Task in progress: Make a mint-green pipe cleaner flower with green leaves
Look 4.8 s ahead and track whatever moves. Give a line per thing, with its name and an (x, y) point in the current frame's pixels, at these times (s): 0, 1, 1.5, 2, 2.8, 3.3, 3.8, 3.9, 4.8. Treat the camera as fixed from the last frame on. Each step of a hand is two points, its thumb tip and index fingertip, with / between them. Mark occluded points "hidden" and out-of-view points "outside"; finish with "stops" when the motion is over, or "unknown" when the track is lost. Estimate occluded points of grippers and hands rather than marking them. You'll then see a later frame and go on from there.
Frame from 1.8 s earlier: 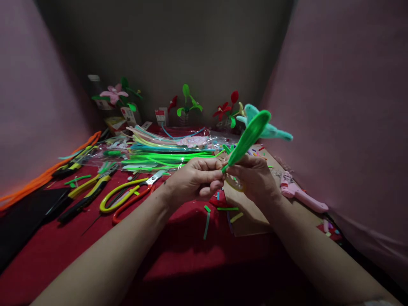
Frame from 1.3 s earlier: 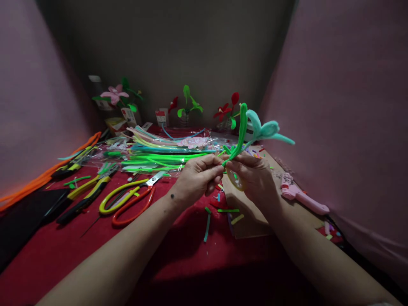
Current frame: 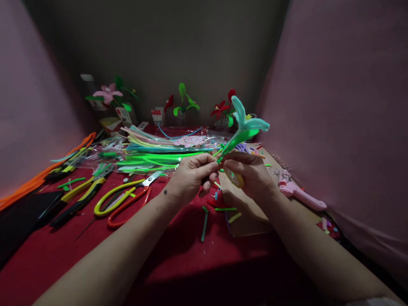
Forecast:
mint-green pipe cleaner flower with green leaf: (237, 139) (239, 141) (242, 140) (235, 143) (240, 141) (248, 142) (241, 142) (242, 140) (233, 140)
left hand: (222, 165)/(216, 170) (222, 166)/(219, 176) (224, 168)/(222, 172) (219, 165)/(216, 175) (218, 165)/(216, 175) (224, 168)/(219, 177) stops

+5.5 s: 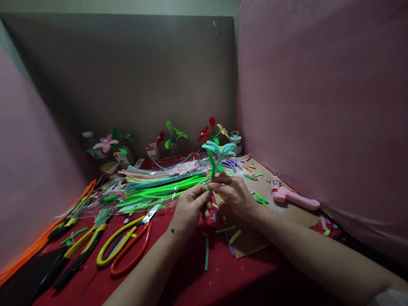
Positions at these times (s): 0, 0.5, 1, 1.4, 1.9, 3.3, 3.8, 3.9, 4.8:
mint-green pipe cleaner flower with green leaf: (216, 166) (218, 165) (223, 168) (224, 168) (223, 167) (216, 166) (215, 163) (218, 167) (224, 167)
yellowish roll of clear tape: hidden hidden (220, 200) (221, 195) (222, 195) (212, 204) (212, 205) (213, 205) (218, 204)
left hand: (213, 192)/(212, 197) (212, 195)/(210, 199) (209, 194)/(213, 193) (211, 191)/(212, 187) (211, 187)/(215, 190) (210, 191)/(207, 201) (208, 191)/(208, 197) stops

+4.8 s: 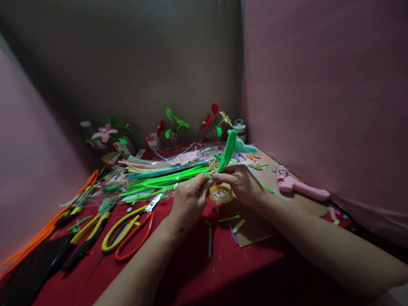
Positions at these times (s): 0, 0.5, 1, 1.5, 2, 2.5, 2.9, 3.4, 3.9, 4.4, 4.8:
mint-green pipe cleaner flower with green leaf: (227, 155) (221, 155) (223, 156) (228, 152) (228, 152) (224, 153) (223, 153) (223, 154) (220, 150) (225, 154) (226, 154)
left hand: (213, 183)/(213, 186) (209, 178)/(206, 190) (212, 180)/(209, 189) (215, 181)/(213, 189) (214, 184)/(211, 187) (214, 180)/(211, 190) (212, 181)/(213, 190) (214, 180)/(210, 190) (208, 177)/(206, 185) (211, 180)/(210, 187) (216, 181)/(215, 190)

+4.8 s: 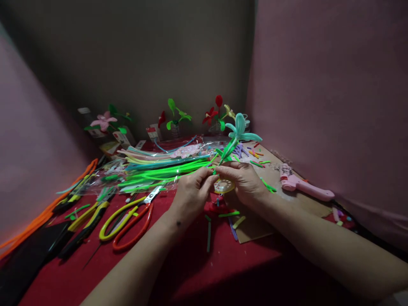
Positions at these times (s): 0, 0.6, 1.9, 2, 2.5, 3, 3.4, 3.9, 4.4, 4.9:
mint-green pipe cleaner flower with green leaf: (230, 148) (233, 147) (235, 147) (234, 147) (231, 147) (221, 144) (230, 147) (234, 146) (228, 144) (227, 143)
yellowish roll of clear tape: (223, 186) (221, 190) (221, 184) (221, 187) (220, 189) (217, 191) (215, 188) stops
left hand: (217, 176)/(217, 184) (212, 175)/(213, 184) (214, 176)/(213, 186) (216, 173)/(215, 185) (211, 174)/(210, 185) (211, 169)/(207, 178) (214, 171)/(211, 180) (212, 170)/(212, 182) (210, 174)/(210, 183) (213, 170)/(210, 180)
right hand: (217, 169)/(217, 172) (215, 175)/(215, 174) (216, 175)/(217, 174) (217, 171)/(219, 172) (215, 174)/(214, 166) (212, 176)/(210, 175) (212, 172)/(214, 170) (214, 171)/(217, 176) (212, 170)/(214, 173) (213, 176)/(215, 172)

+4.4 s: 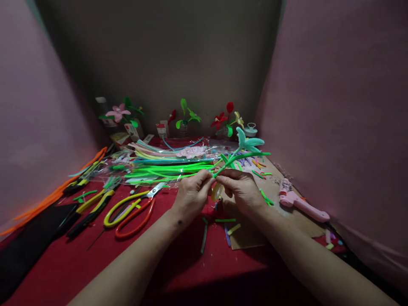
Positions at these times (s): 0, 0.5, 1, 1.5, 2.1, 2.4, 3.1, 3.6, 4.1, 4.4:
mint-green pipe cleaner flower with green leaf: (235, 155) (234, 154) (241, 159) (235, 154) (233, 152) (237, 155) (233, 150) (239, 157) (241, 157) (245, 158)
yellowish roll of clear tape: (217, 192) (217, 194) (225, 198) (219, 200) (225, 200) (223, 201) (220, 200) stops

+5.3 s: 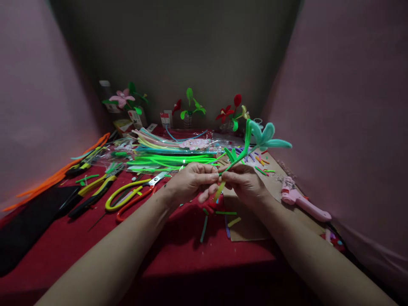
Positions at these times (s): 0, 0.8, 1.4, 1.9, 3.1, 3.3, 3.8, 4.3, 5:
mint-green pipe cleaner flower with green leaf: (249, 152) (240, 147) (235, 147) (239, 147) (243, 145) (231, 149) (216, 151) (213, 151) (209, 153)
yellowish roll of clear tape: (220, 190) (226, 193) (232, 191) (235, 192) (230, 192) (228, 197) (221, 206) (219, 209) (217, 203)
left hand: (222, 176)/(218, 184) (223, 173)/(218, 177) (218, 171)/(215, 176) (222, 173)/(217, 178) (224, 174)/(221, 182) (221, 169)/(214, 169) (220, 179)/(212, 184) (218, 182)/(220, 173) (216, 188)/(216, 186)
right hand: (221, 175)/(219, 172) (222, 175)/(224, 175) (221, 176)/(221, 177) (223, 170)/(223, 166) (223, 173)/(226, 175) (217, 178)/(222, 182) (209, 192)/(207, 186) (210, 195)/(211, 192) (209, 190)/(213, 194)

